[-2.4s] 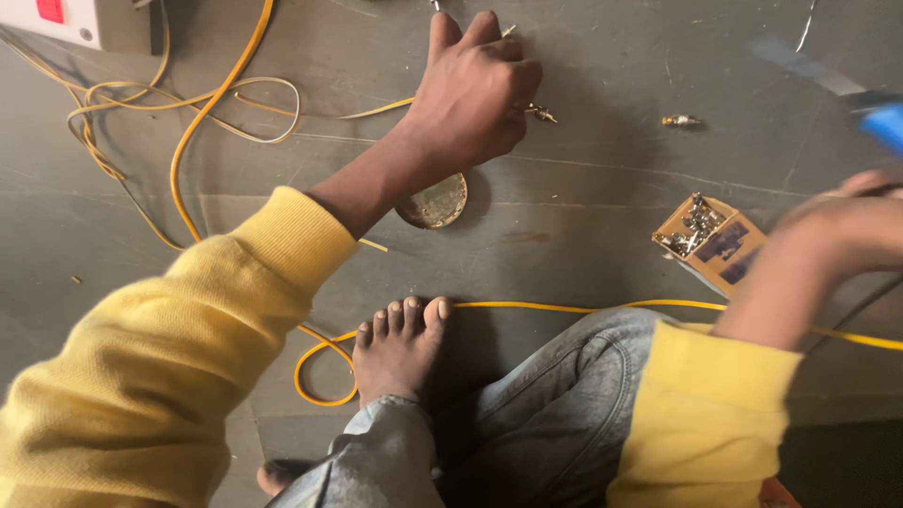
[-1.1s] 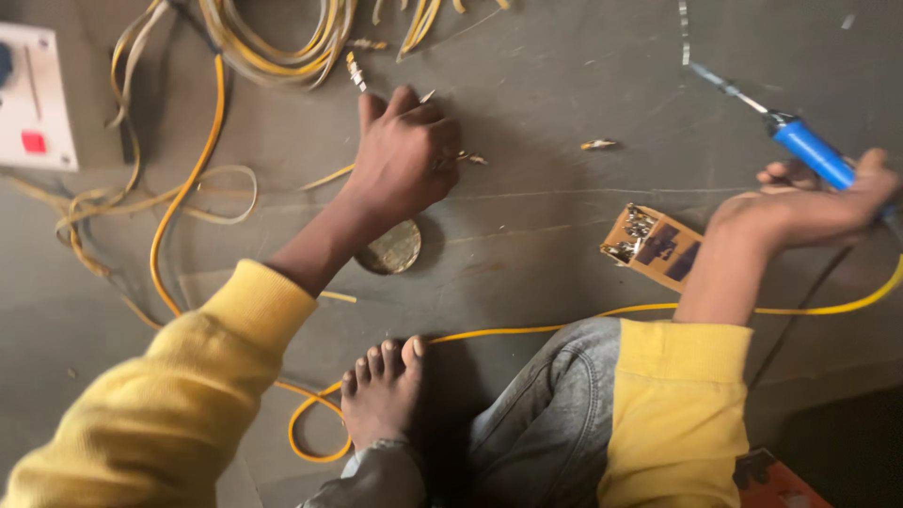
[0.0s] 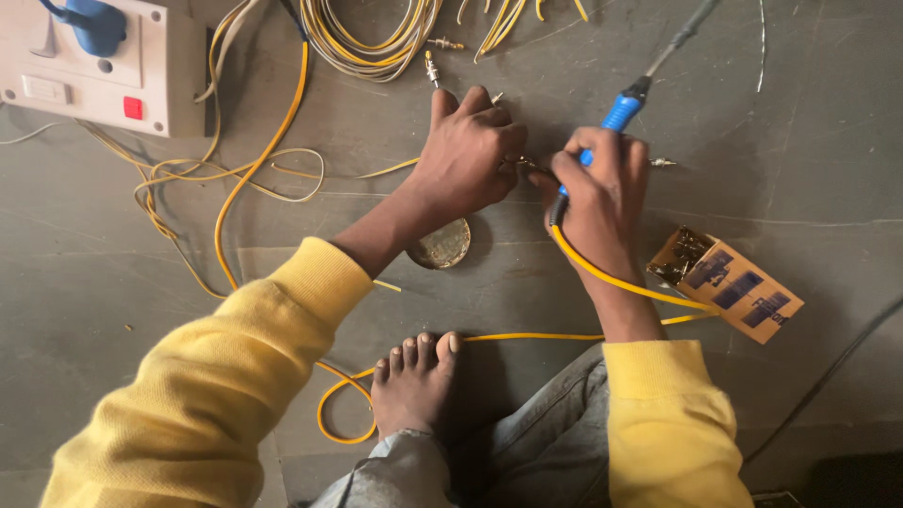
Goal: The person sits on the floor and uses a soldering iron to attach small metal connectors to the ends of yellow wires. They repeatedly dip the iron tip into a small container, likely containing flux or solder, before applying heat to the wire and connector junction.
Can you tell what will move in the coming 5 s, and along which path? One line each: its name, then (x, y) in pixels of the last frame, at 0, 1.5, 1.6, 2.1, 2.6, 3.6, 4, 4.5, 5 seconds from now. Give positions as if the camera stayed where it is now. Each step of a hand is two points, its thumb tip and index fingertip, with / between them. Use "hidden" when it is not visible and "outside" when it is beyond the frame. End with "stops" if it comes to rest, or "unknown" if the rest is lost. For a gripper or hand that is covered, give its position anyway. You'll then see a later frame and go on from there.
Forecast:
blue soldering iron: (624, 110) (684, 87) (724, 100) (759, 89) (728, 85) (685, 62) (760, 56) (681, 55) (780, 71)
thin yellow wire: (399, 167) (388, 163) (362, 177) outside outside stops
small metal connector: (525, 162) (548, 137) (548, 99) outside outside stops
small metal connector: (430, 66) (430, 66) (430, 66) (430, 66) (415, 42) (558, 124) (622, 113) (582, 110) (586, 118)
left hand: (508, 170)/(507, 157) (508, 144)/(506, 135) (499, 115)/(495, 110) (433, 336)/(407, 318) (425, 107)/(392, 90) (549, 137)/(553, 121) (606, 126)/(608, 112) outside unknown
right hand: (540, 180)/(551, 166) (569, 144)/(586, 127) (592, 139)/(614, 136) (620, 125)/(634, 127) (601, 124)/(621, 105) (577, 135)/(591, 110) (635, 137)/(651, 100) (588, 127)/(595, 105) (643, 117)/(660, 94)

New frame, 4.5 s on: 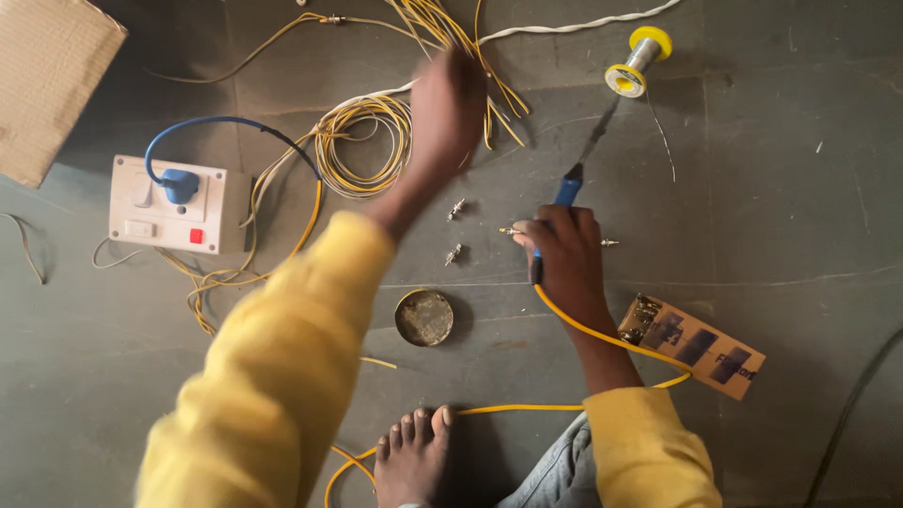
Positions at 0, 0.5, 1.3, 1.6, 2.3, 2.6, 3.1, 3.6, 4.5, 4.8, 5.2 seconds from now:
blue soldering iron: (569, 190) (622, 194) (754, 196) (784, 248) (761, 242) (755, 239) (737, 246) (609, 252) (562, 250) (546, 254) (551, 254)
thin yellow wire: hidden hidden (422, 234) (382, 238) (377, 264) (380, 269) (412, 262) (397, 268) stops
right hand: (520, 241)/(519, 226) (547, 230)/(550, 215) (716, 222)/(729, 205) (863, 269)/(846, 256) (812, 248)/(826, 245) (798, 244)/(819, 240) (802, 246)/(772, 248) (664, 238)/(665, 248) (587, 236)/(600, 243) (564, 244)/(583, 250) (570, 242)/(589, 249)

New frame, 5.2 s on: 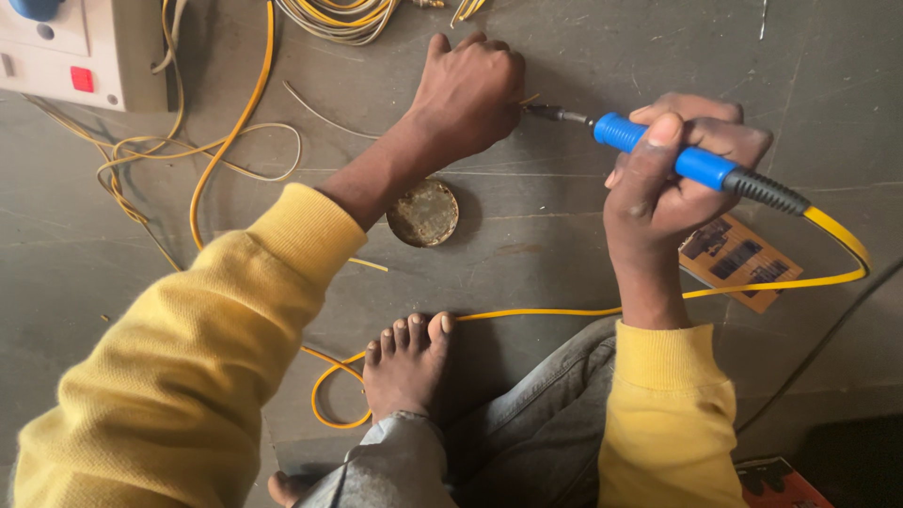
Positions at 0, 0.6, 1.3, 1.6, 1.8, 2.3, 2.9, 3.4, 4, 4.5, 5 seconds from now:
blue soldering iron: (621, 133) (613, 132) (615, 129) (611, 128) (638, 124) (815, 96) (869, 98) (874, 101) (873, 100) outside (693, 70)
right hand: (662, 116)/(681, 128) (653, 118)/(670, 131) (652, 114)/(671, 128) (653, 111)/(667, 127) (690, 106)/(704, 121) (892, 126)/(864, 99) outside outside outside/(900, 100) outside/(886, 112) (591, 109)/(595, 99)

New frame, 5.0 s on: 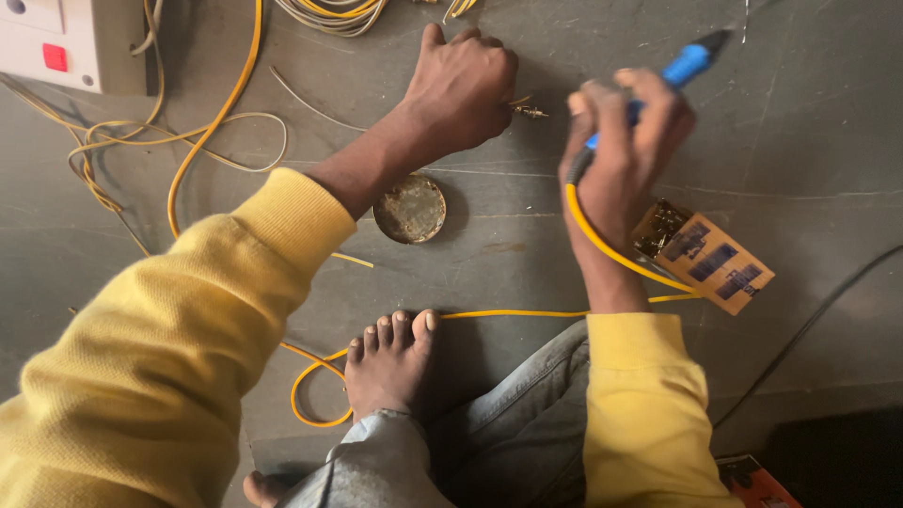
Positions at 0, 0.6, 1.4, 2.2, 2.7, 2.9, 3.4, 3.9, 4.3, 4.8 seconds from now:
blue soldering iron: (686, 65) (621, 69) (618, 70) (633, 60) (735, 111) (735, 99) (665, 75) (639, 80) (636, 81) (598, 125)
small metal connector: (531, 111) (527, 114) (523, 118) (523, 117) (525, 120) (526, 126) (529, 127) stops
thin yellow wire: (350, 126) (396, 128) (419, 97) (422, 102) (414, 100) (418, 101) (417, 100) (421, 96) stops
left hand: (496, 112)/(493, 98) (497, 124)/(516, 110) (508, 120)/(504, 118) stops
right hand: (585, 102)/(589, 93) (542, 130)/(540, 116) (535, 130)/(542, 115) (562, 120)/(557, 102) (833, 128)/(793, 112) (835, 79)/(797, 77) (763, 35)/(741, 38) (730, 37)/(721, 41) (707, 42)/(708, 50) (640, 104)/(649, 96)

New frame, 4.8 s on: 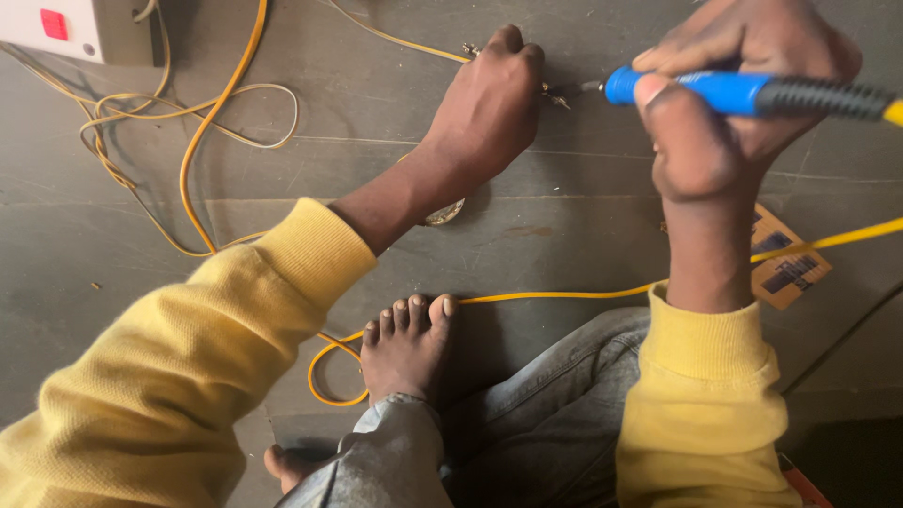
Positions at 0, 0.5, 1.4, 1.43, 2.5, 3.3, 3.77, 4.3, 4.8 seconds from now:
blue soldering iron: (635, 87) (640, 91) (619, 126) (622, 125) (620, 127) (613, 176) (604, 169) (751, 72) (743, 38)
small metal connector: (683, 103) (683, 103) (683, 103) (683, 103) (683, 103) (683, 103) (683, 103) (683, 103) (663, 102)
right hand: (687, 61)/(699, 52) (687, 73)/(696, 70) (625, 137)/(646, 132) (628, 135)/(648, 132) (636, 137)/(660, 130) (616, 204)/(653, 209) (608, 199)/(641, 196) (817, 100)/(823, 98) (757, 94)/(727, 95)

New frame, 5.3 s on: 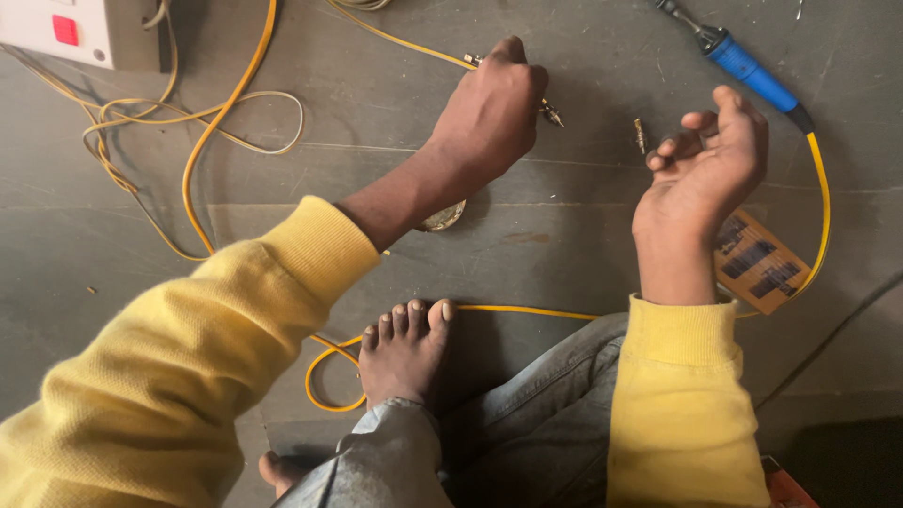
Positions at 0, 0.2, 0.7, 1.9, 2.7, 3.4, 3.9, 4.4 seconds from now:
small metal connector: (552, 114) (551, 114) (550, 113) (659, 106) outside (491, 16) (456, 45) (208, 22)
thin yellow wire: (442, 55) (442, 55) (442, 55) (472, 52) outside (458, 123) (425, 152) (266, 235)
left hand: (522, 106)/(527, 101) (520, 106)/(527, 101) (523, 106)/(528, 99) (613, 128)/(605, 116) (648, 15)/(605, 7) (468, 45)/(476, 60) (443, 58)/(439, 81) (267, 104)/(247, 130)
right hand: (735, 99)/(725, 98) (725, 98)/(716, 98) (602, 117)/(607, 91) (651, 134)/(683, 111) (531, 153)/(529, 119) (469, 156)/(475, 152) (436, 166)/(444, 168) (501, 115)/(487, 111)

